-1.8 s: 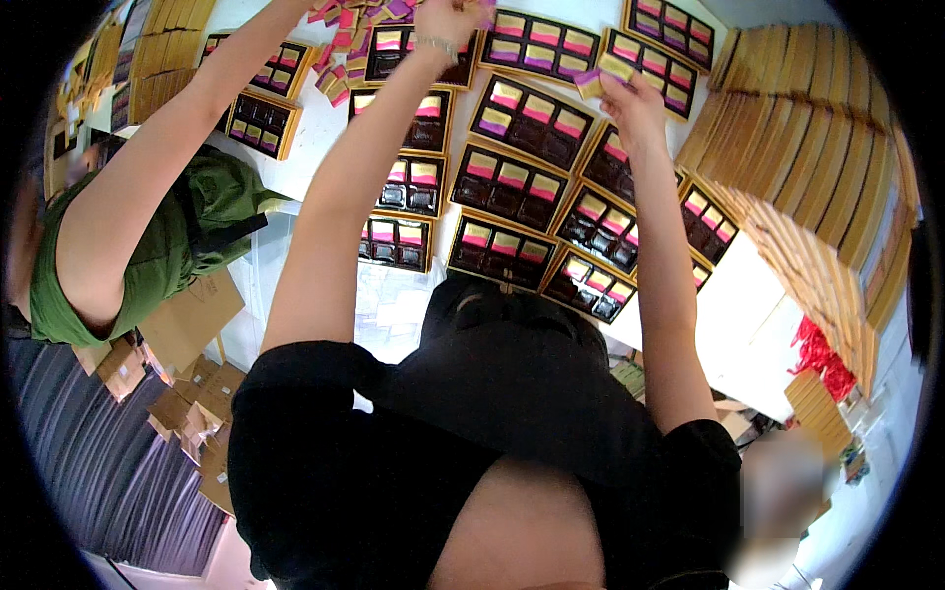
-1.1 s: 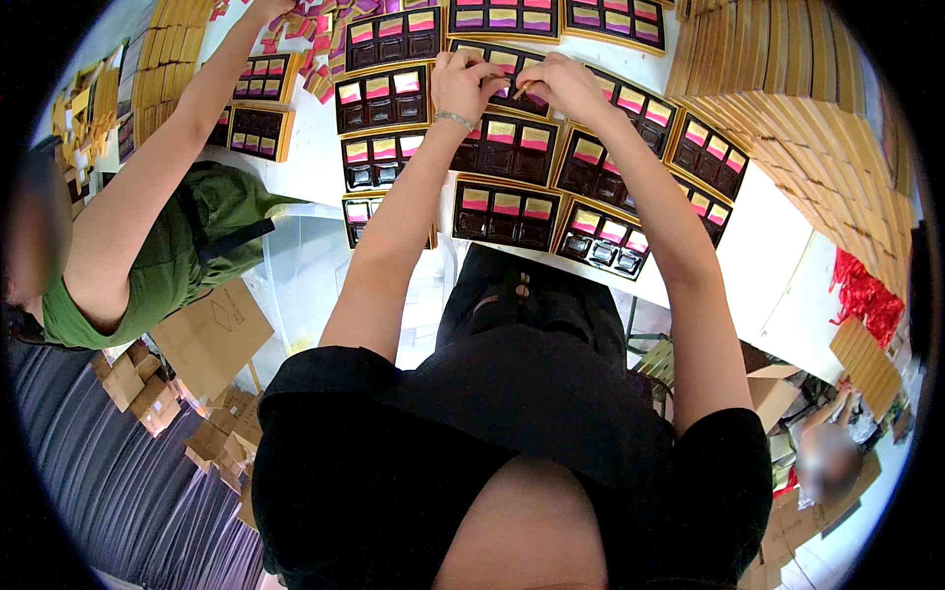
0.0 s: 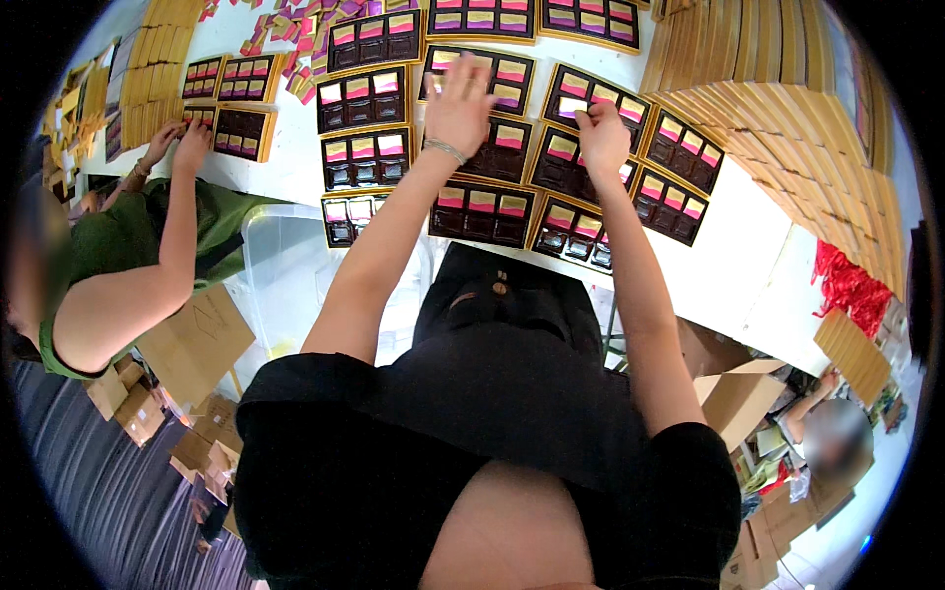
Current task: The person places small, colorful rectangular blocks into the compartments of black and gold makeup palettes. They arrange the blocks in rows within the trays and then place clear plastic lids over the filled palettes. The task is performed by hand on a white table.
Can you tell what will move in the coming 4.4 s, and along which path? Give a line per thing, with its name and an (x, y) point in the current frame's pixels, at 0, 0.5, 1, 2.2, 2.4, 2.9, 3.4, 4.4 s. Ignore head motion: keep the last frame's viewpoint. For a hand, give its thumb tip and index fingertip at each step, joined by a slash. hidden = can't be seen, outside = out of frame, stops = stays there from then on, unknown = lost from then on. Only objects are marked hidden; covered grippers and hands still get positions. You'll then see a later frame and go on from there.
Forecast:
purple and gold block: hidden hidden hidden hidden outside (394, 35) (395, 46) (396, 46)
purple and gold block: hidden hidden hidden hidden hidden hidden (355, 14) (383, 56)
left hand: (488, 97)/(480, 67) (480, 99)/(458, 74) (456, 60)/(429, 28) (339, 83)/(354, 50) (355, 85)/(360, 54) outside (362, 19)/(364, 10) (387, 82)/(381, 55)
right hand: (580, 114)/(594, 113) (551, 142)/(566, 113) outside outside outside (394, 50)/(411, 34) (424, 60)/(408, 40) (428, 15)/(424, 10)

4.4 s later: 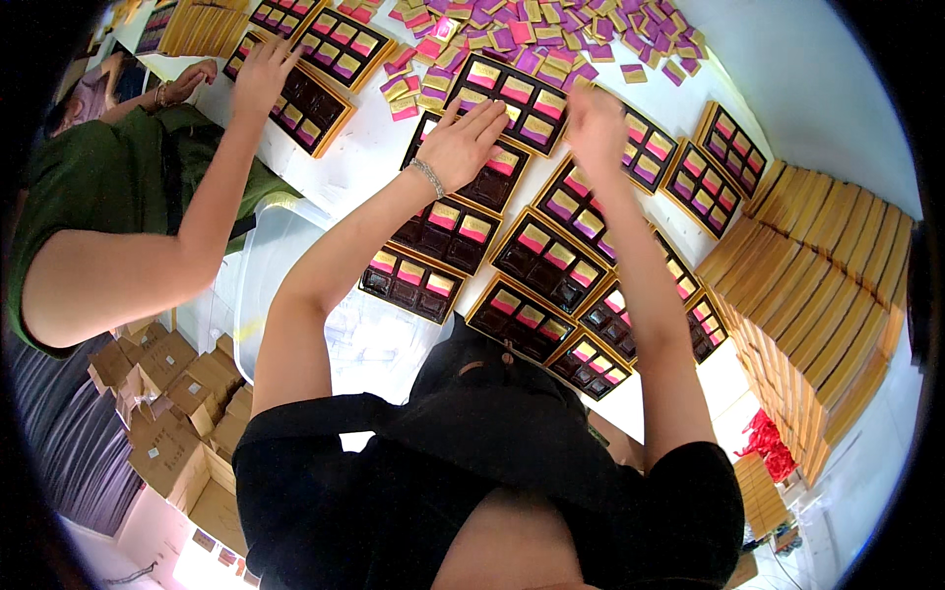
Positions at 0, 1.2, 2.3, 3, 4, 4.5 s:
purple and gold block: (506, 117) (482, 150) stops
purple and gold block: hidden (372, 232) (393, 210) (392, 268) stops
purple and gold block: hidden (467, 216) (438, 206) (432, 257) stops
purple and gold block: hidden hidden hidden hidden (529, 178) (493, 221)
left hand: (497, 148)/(507, 115) (404, 157)/(395, 157) (442, 146)/(418, 132) (474, 58)/(457, 31) (400, 167)/(421, 168) (421, 213)/(424, 203)
right hand: (576, 105)/(574, 96) (491, 171)/(491, 167) (477, 200)/(464, 185) (547, 61)/(554, 60) (540, 189)/(538, 183) (511, 226)/(499, 226)

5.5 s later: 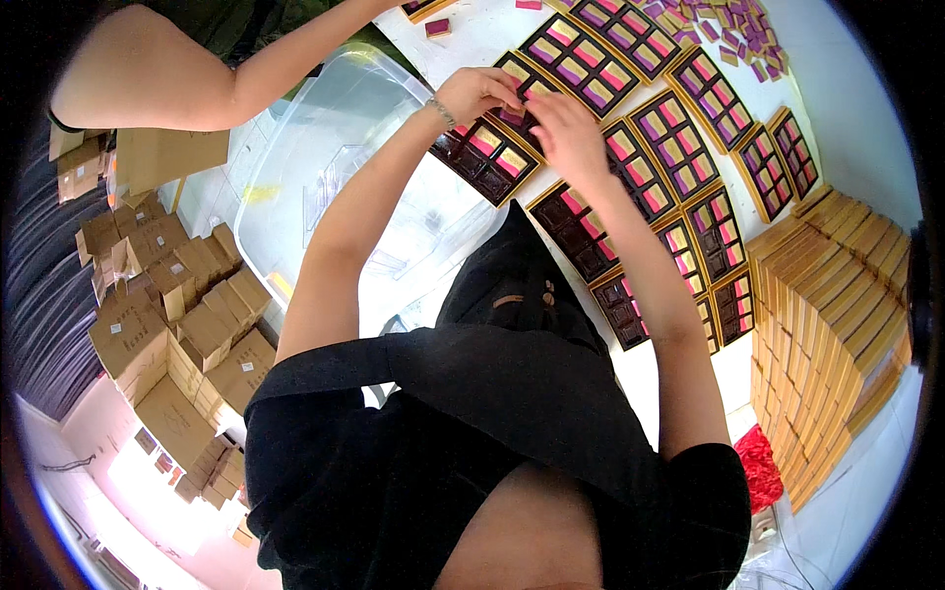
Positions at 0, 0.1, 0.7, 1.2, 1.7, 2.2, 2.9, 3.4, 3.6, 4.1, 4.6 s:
purple and gold block: (512, 111) (515, 110) (542, 105) (563, 102) stops
purple and gold block: hidden hidden (488, 81) (495, 92) (518, 80) (536, 81) stops
purple and gold block: hidden hidden hidden hidden hidden hidden (491, 52) (481, 127) (490, 134) (478, 133) (486, 132)
purple and gold block: hidden hidden hidden hidden hidden hidden (529, 10) (541, 161) (527, 152) (536, 154) (526, 152)
left hand: (500, 99)/(518, 100) (503, 97)/(522, 97) (491, 82)/(501, 71) (510, 90)/(489, 62) (530, 83)/(515, 53) (540, 48)/(524, 40) (483, 60)/(475, 54) (479, 122)/(478, 112) (485, 120)/(483, 114) (475, 112)/(472, 106) (495, 129)/(474, 110)
right hand: (554, 124)/(548, 99) (535, 131)/(531, 106) (525, 143)/(520, 113) (516, 155)/(524, 123) (515, 155)/(525, 115) (541, 159)/(548, 119) (541, 11)/(543, 10) (550, 158)/(550, 150) (529, 146)/(536, 143) (534, 147)/(546, 140) (498, 190)/(512, 151)

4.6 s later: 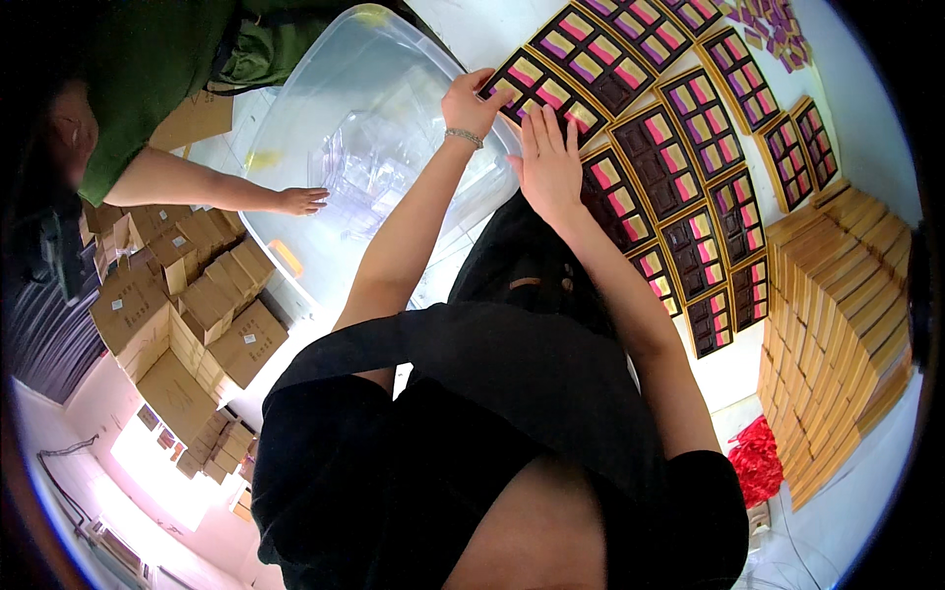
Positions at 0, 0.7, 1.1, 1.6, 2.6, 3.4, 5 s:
purple and gold block: hidden outside (607, 85) stops
purple and gold block: hidden hidden hidden hidden (588, 76) (559, 137) (566, 139)
purple and gold block: hidden hidden hidden hidden (701, 101) (660, 160) (642, 139)
left hand: (511, 94)/(489, 74) outside (599, 81)/(607, 77) (608, 1)/outside (590, 73)/(588, 62) (562, 148)/(558, 129) (687, 25)/(707, 16)
right hand: (513, 155)/(529, 116) (531, 162)/(533, 128) (589, 173)/(605, 141) (584, 129)/(608, 101) (706, 99)/(704, 98) (658, 154)/(657, 137) (768, 78)/(770, 73)

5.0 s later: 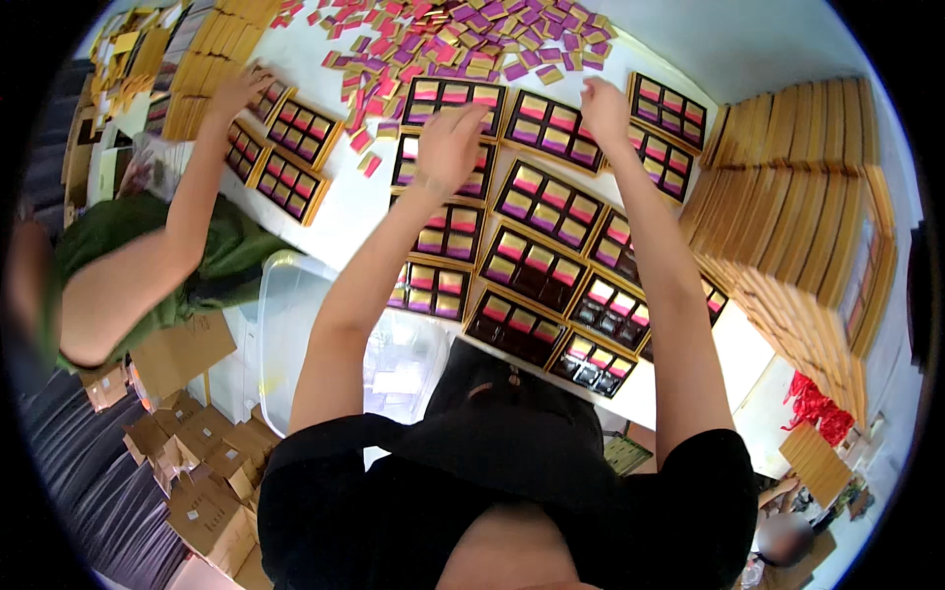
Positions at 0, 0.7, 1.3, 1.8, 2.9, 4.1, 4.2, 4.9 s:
purple and gold block: hidden (518, 80) (523, 284) stops
purple and gold block: hidden (586, 92) (551, 292) hidden (552, 292) stops
left hand: (477, 135)/(484, 110) (512, 76)/(511, 70) (512, 282)/(519, 266) (521, 319)/(529, 282) (480, 301)/(470, 300) (488, 352)/(489, 322) (489, 352)/(490, 322) (496, 190)/(492, 149)
right hand: (582, 97)/(583, 89) (581, 103)/(585, 82) (549, 307)/(546, 291) (536, 326)/(547, 289) (599, 268)/(595, 258) (519, 364)/(507, 342) (518, 369)/(508, 342) (591, 154)/(595, 131)

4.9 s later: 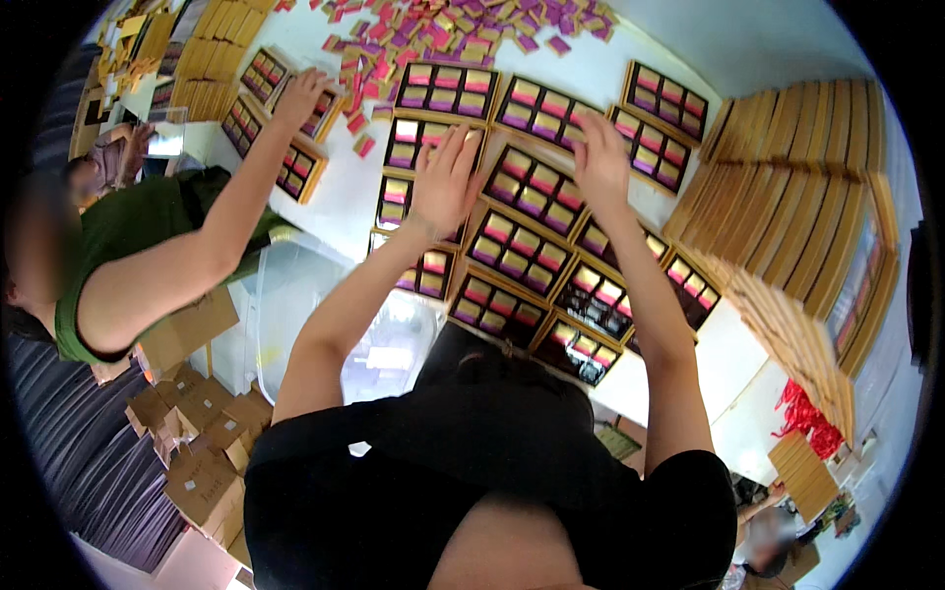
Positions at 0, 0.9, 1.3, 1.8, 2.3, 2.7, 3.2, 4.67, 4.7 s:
handful of purple and gold blocks: hidden (542, 32) (556, 40) (567, 52) (600, 240) (606, 309) (603, 315) hidden hidden
small stack of purple and gold blocks: hidden hidden hidden (584, 62) (635, 228) (642, 338) (655, 317) (669, 263) (668, 264)
left hand: (482, 176)/(477, 135) (546, 55)/(546, 27) (568, 60)/(551, 40) (571, 32)/(570, 32) (619, 212)/(619, 213) (622, 297)/(621, 299) (616, 308)/(625, 298) (599, 249)/(605, 237) (595, 247)/(602, 236)
right hand: (580, 141)/(583, 117) (559, 49)/(556, 22) (567, 57)/(572, 40) (586, 56)/(584, 38) (645, 219)/(643, 211) (649, 335)/(655, 328) (654, 330)/(661, 320) (668, 275)/(669, 255) (668, 276)/(669, 254)

